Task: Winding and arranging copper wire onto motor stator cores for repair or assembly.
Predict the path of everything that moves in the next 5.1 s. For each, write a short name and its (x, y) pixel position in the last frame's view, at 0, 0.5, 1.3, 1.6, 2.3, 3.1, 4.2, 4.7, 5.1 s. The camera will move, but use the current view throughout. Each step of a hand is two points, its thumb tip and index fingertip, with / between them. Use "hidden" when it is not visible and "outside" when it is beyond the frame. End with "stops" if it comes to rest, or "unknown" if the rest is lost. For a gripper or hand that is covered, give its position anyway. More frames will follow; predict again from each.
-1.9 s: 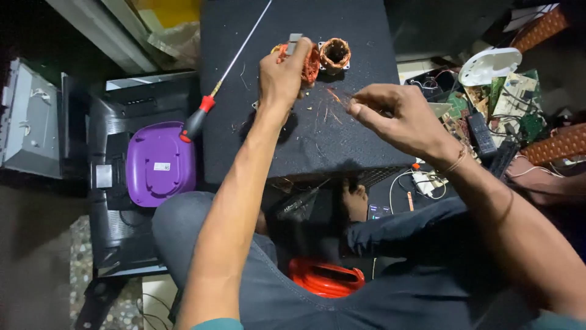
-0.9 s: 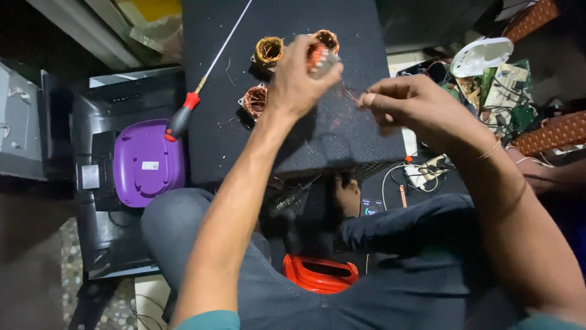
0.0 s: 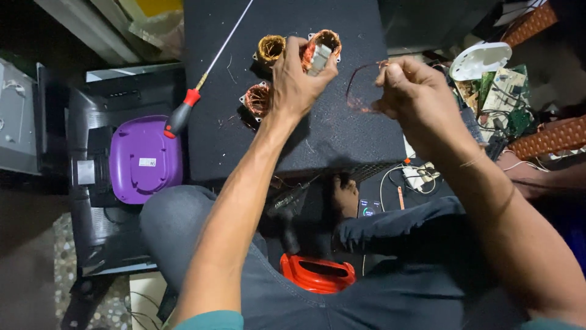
stator core with red-orange copper winding: (318, 57) (316, 58) (279, 27) (275, 15) (276, 15) (297, 27) (307, 74) (313, 106) (325, 114)
loose loop of copper wire: (365, 87) (398, 112) (376, 102) (362, 111) (345, 114) stops
left hand: (332, 61)/(311, 52) (336, 70)/(313, 46) (292, 5)/(287, 32) outside/(293, 7) outside/(289, 6) outside/(309, 32) (311, 31)/(314, 65) (314, 76)/(313, 100) (324, 85)/(319, 114)
right hand: (389, 64)/(382, 85) (414, 91)/(403, 100) (331, 127)/(321, 96) (337, 142)/(335, 118) (321, 35)/(330, 9) (308, 51)/(309, 48) (318, 88)/(308, 83) (329, 106)/(320, 101) (337, 115)/(331, 113)

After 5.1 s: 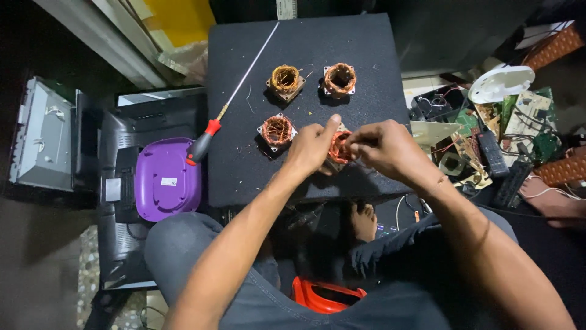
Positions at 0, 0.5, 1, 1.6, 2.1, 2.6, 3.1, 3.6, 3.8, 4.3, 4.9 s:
left hand: (338, 121)/(333, 146) (338, 127)/(325, 144) (327, 136)/(327, 133) (341, 137)/(342, 138) (334, 126)/(337, 127) (337, 139)/(339, 142) (332, 140)/(336, 143) (339, 135)/(340, 139) (341, 137)/(344, 142) (342, 132)/(346, 133) (340, 137)/(341, 143)
right hand: (350, 152)/(344, 149) (346, 147)/(340, 142) (347, 132)/(343, 128) (354, 134)/(351, 131) (349, 145)/(350, 141) (352, 139)/(349, 135) (352, 138)/(349, 133) (354, 134)/(351, 130) (355, 133)/(351, 129) (355, 132)/(354, 128) (353, 135)/(350, 132)

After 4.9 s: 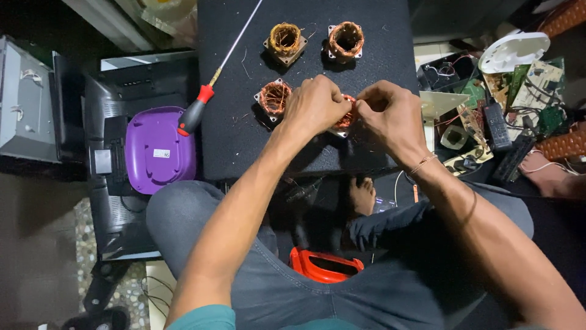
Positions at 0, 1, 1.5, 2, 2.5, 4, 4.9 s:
left hand: (346, 105)/(346, 112) (345, 105)/(345, 111) (334, 116)/(333, 120) (346, 128)/(341, 130) (350, 115)/(354, 114) (343, 116)/(350, 105) (342, 111)/(348, 103)
right hand: (360, 103)/(357, 99) (357, 107)/(355, 103) (357, 110)/(355, 106) (358, 113)/(354, 109) (352, 128)/(349, 123) (364, 102)/(375, 94) (360, 111)/(354, 102)

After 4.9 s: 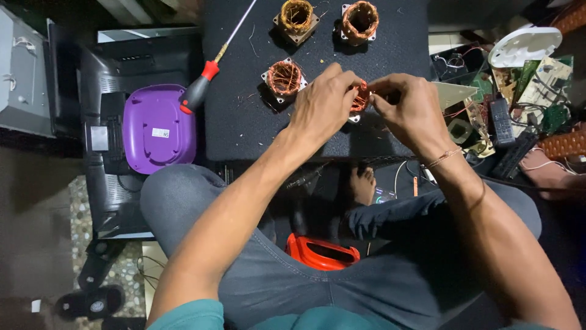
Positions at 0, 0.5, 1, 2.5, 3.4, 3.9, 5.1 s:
left hand: (354, 94)/(360, 87) (361, 87)/(357, 85) (356, 93)/(360, 98) (348, 94)/(344, 96) (353, 106)/(346, 104) (352, 108)/(350, 111) (363, 110)/(359, 112)

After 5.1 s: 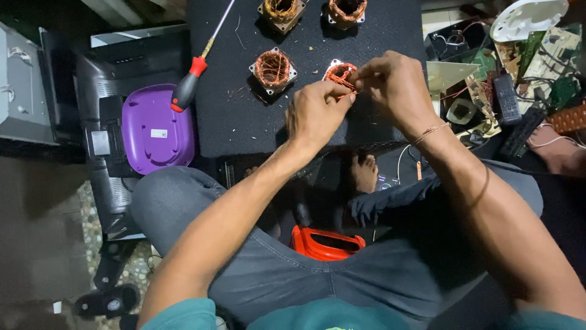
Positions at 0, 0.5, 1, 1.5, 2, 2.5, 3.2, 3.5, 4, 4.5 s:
right hand: (359, 82)/(354, 80) (360, 81)/(354, 79) (361, 88)/(356, 79) (353, 97)/(350, 82) (357, 97)/(356, 79) (356, 94)/(357, 76) (360, 91)/(362, 74) (357, 89)/(364, 81) (359, 92)/(363, 82) (362, 91)/(362, 89)

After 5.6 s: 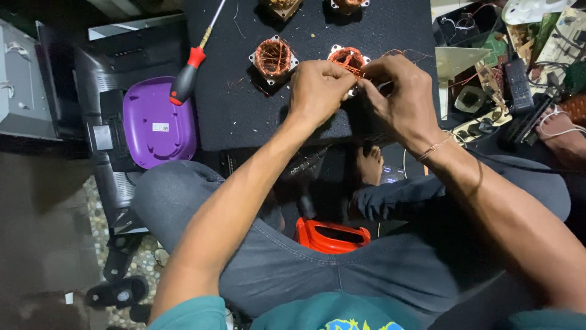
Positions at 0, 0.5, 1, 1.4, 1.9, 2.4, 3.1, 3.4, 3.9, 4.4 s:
left hand: (349, 80)/(352, 84) (353, 80)/(353, 81) (351, 75)/(355, 81) (357, 88)/(354, 98) (353, 77)/(352, 63) (353, 80)/(353, 72) stops
right hand: (359, 80)/(363, 73) (361, 76)/(362, 68) (359, 77)/(362, 67) (363, 83)/(363, 74) (363, 82)/(368, 84) (374, 74)/(377, 79) (390, 38)/(390, 40) (362, 83)/(363, 76) (370, 63)/(363, 76) (378, 61)/(375, 72)

